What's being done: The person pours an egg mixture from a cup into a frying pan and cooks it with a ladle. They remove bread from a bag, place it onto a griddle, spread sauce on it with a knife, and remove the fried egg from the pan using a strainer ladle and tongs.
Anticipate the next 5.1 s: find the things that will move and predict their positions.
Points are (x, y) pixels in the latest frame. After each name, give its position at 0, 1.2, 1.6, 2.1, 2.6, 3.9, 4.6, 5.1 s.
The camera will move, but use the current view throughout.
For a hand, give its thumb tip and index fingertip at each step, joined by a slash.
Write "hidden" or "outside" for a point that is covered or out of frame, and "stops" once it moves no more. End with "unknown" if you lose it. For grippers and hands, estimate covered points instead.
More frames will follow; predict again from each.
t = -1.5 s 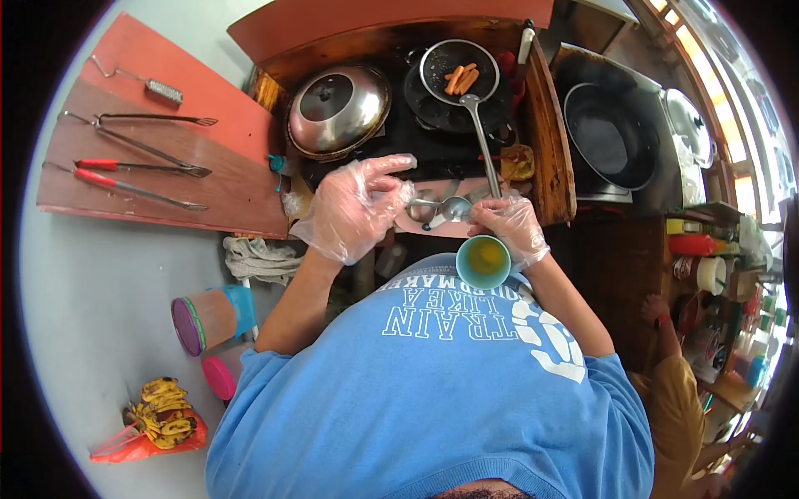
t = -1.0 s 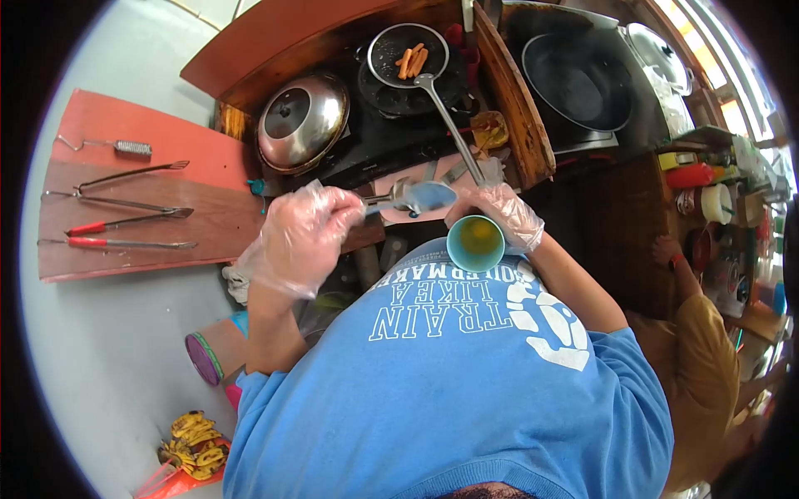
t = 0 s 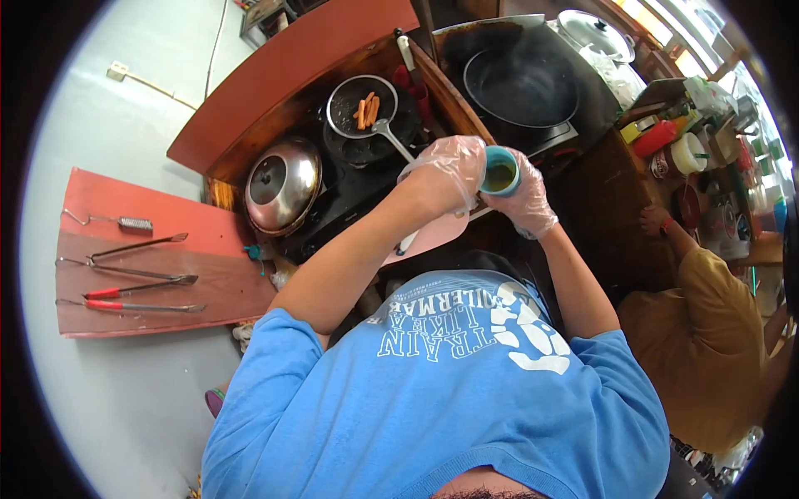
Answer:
teal plastic cup: (499, 172) (571, 88) (559, 80) (549, 74) (544, 72) (557, 69) (555, 72) (544, 74)
left hand: (472, 168)/(467, 161) (555, 78)/(552, 73) (541, 70)/(538, 68) (511, 80)/(515, 78) (515, 75)/(516, 72) (539, 70)/(536, 64) (536, 71)/(528, 67) (528, 68)/(523, 62)
right hand: (483, 190)/(493, 152) (563, 100)/(566, 75) (555, 93)/(555, 68) (551, 87)/(547, 64) (548, 84)/(542, 60) (550, 82)/(548, 56) (550, 88)/(548, 60) (547, 86)/(542, 64)

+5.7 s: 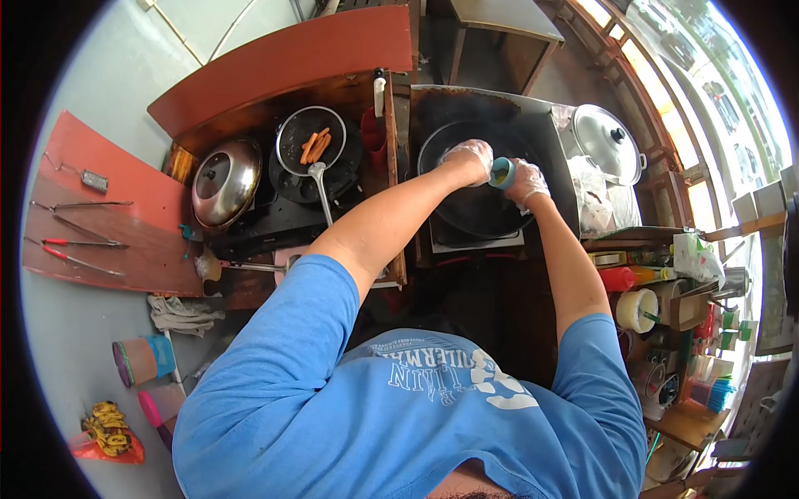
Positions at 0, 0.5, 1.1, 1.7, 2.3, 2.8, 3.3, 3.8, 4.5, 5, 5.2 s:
teal plastic cup: (502, 173) (500, 175) (503, 167) (495, 162) (496, 156) (499, 159) (431, 172) (241, 273) (345, 203) (391, 184) (387, 181)
left hand: (481, 165)/(476, 159) (466, 172)/(457, 160) (476, 161)/(479, 160) (465, 170)/(460, 167) (453, 175)/(451, 172) (457, 165)/(457, 163) (370, 191)/(359, 128) (252, 287)/(233, 246) (257, 286)/(242, 242) (249, 328)/(241, 302) (251, 335)/(247, 319)
right hand: (509, 189)/(510, 161) (514, 182)/(510, 166) (518, 156)/(509, 150) (511, 153)/(496, 141) (510, 143)/(495, 137) (511, 152)/(498, 138) (402, 196)/(420, 165) (250, 293)/(253, 250) (354, 207)/(349, 215) (389, 187)/(384, 190) (388, 187)/(382, 195)

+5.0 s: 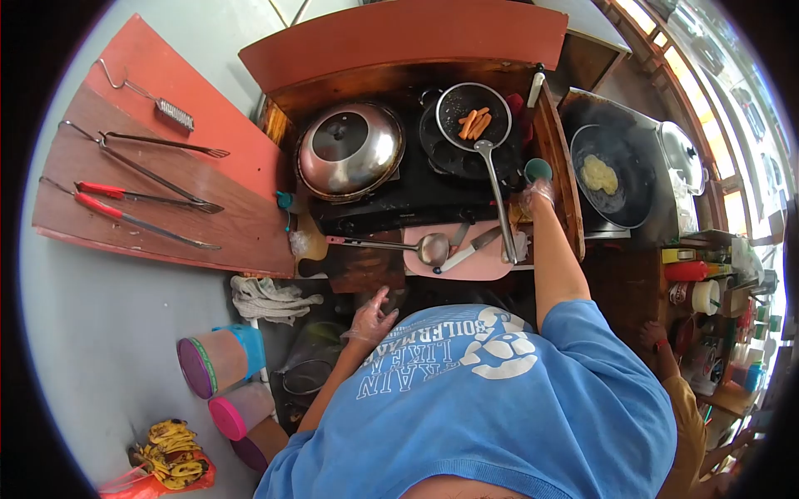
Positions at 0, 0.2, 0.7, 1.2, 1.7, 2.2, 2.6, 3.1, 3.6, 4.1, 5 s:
long-handled metal spatula ladle: (393, 246) (393, 246) (393, 245) (392, 249) (390, 255) (586, 153) (582, 173) (586, 194) (595, 196) (609, 202) (616, 217)
yellow fried egg: (599, 175) (599, 175) (599, 175) (599, 175) (599, 175) (599, 175) (599, 175) (611, 180) (624, 185) (646, 206) (662, 235)
left hand: (396, 313)/(385, 284) (387, 321)/(382, 303) (351, 257)/(349, 244) (350, 263)/(346, 256) (348, 299)/(345, 296) (592, 170)/(587, 167) (593, 186)/(591, 182) (569, 213)/(574, 215) (580, 223)/(585, 222) (616, 218)/(612, 220) (631, 239)/(625, 241)
right hand: (535, 174)/(530, 177) (533, 174)/(528, 181) (528, 175)/(527, 177) (533, 208)/(528, 216) (609, 291)/(589, 301) (622, 298)/(606, 306) (621, 317)/(606, 322) (625, 312)/(612, 316) (627, 310)/(615, 314) (618, 306)/(608, 311) (606, 305)/(601, 312)

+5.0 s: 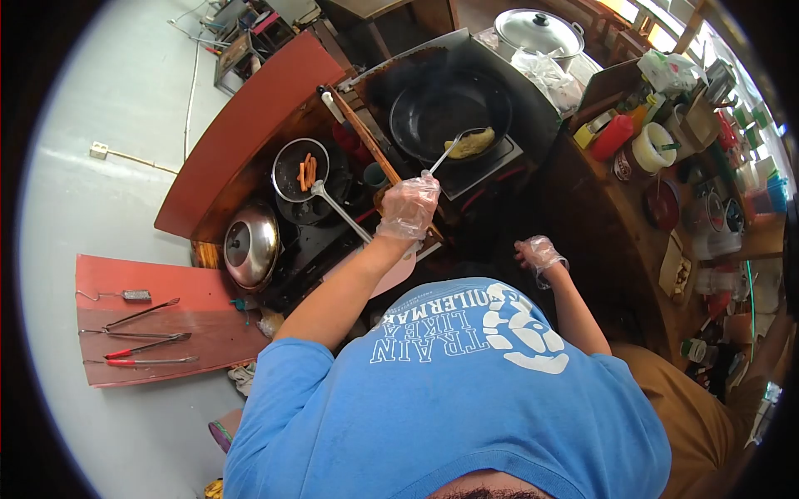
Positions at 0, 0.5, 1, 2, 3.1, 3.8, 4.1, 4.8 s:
long-handled metal spatula ladle: (441, 160) (410, 136) (414, 140) (416, 129) (414, 140) (420, 150) (417, 142) (429, 151)
yellow fried egg: (471, 143) (454, 132) stops
left hand: (431, 179)/(427, 186) (390, 159)/(389, 164) (391, 163)/(389, 161) (400, 153)/(398, 154) (407, 166)/(407, 167) (402, 173)/(400, 174) (404, 166)/(404, 165) (426, 184)/(421, 181)
right hand: (515, 240)/(517, 250) (517, 243)/(521, 255) (525, 248)/(528, 260) (541, 254)/(543, 265) (565, 279)/(563, 279) (564, 282)/(563, 283) (564, 282)/(563, 283) (555, 275)/(556, 272)

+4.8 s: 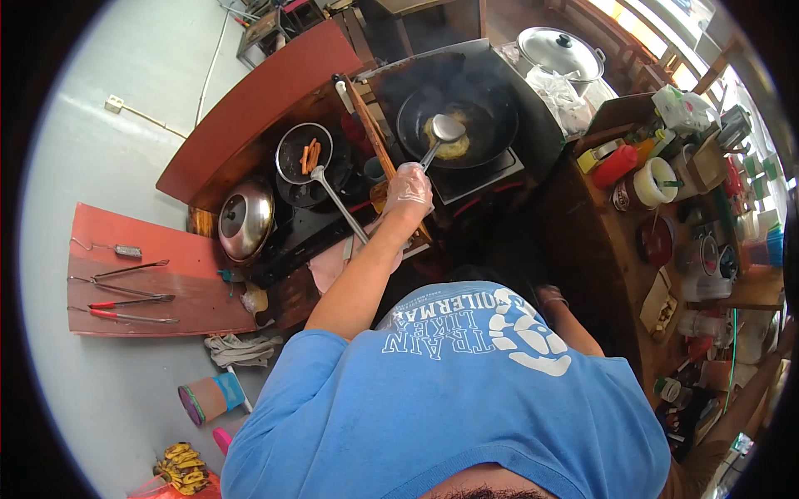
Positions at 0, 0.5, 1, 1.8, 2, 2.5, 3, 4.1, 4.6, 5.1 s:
long-handled metal spatula ladle: (429, 153) (413, 154) (411, 149) (396, 140) (414, 146) (412, 132) (431, 157) (459, 145) (432, 143) (433, 152)
yellow fried egg: (447, 140) (447, 140) (447, 140) (447, 140) (447, 140) (447, 140) (465, 129) (497, 133) (469, 138) (469, 138)
left hand: (421, 185)/(417, 182) (400, 169)/(397, 175) (401, 164)/(397, 164) (381, 153)/(378, 152) (399, 159)/(394, 158) (399, 151)/(394, 153) (422, 173)/(420, 175) (445, 170)/(444, 169) (417, 158)/(414, 158) (411, 171)/(409, 161)
right hand: (538, 293)/(539, 291) (542, 294)/(542, 293) (521, 313)/(519, 316) (503, 302)/(500, 302) (504, 263)/(506, 265) (489, 217)/(499, 208) (524, 273)/(530, 269) (543, 324)/(543, 324) (537, 332)/(536, 331) (533, 317)/(535, 317)

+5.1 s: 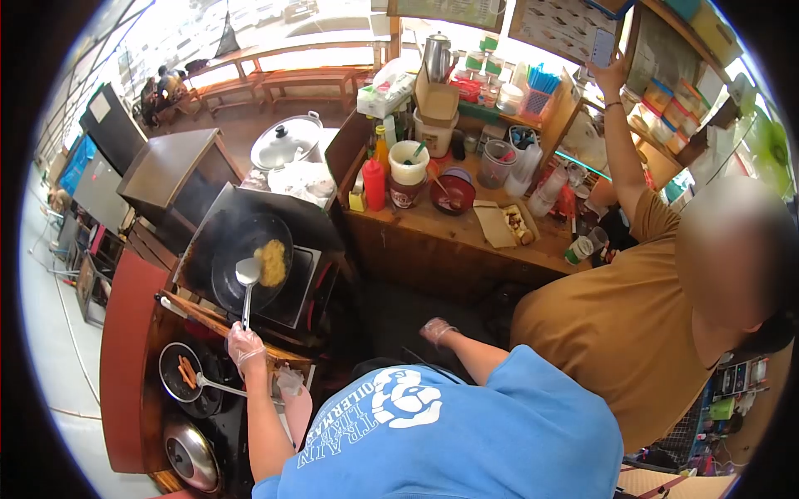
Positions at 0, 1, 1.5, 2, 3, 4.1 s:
long-handled metal spatula ladle: (247, 301) (230, 316) (226, 317) (223, 308) (239, 299) (233, 283)
yellow fried egg: (271, 262) (271, 262) (271, 262) (271, 262) (248, 278) (241, 285)
left hand: (246, 326)/(239, 320) (234, 345)/(232, 339) (230, 346)/(230, 343) (220, 325)/(224, 330) (229, 306)/(228, 309) (225, 306)/(225, 310)
right hand: (429, 333)/(431, 332) (338, 298)/(337, 297) (320, 292)/(323, 294) (334, 303)/(341, 304) (421, 332)/(422, 336) (420, 317)/(420, 317)

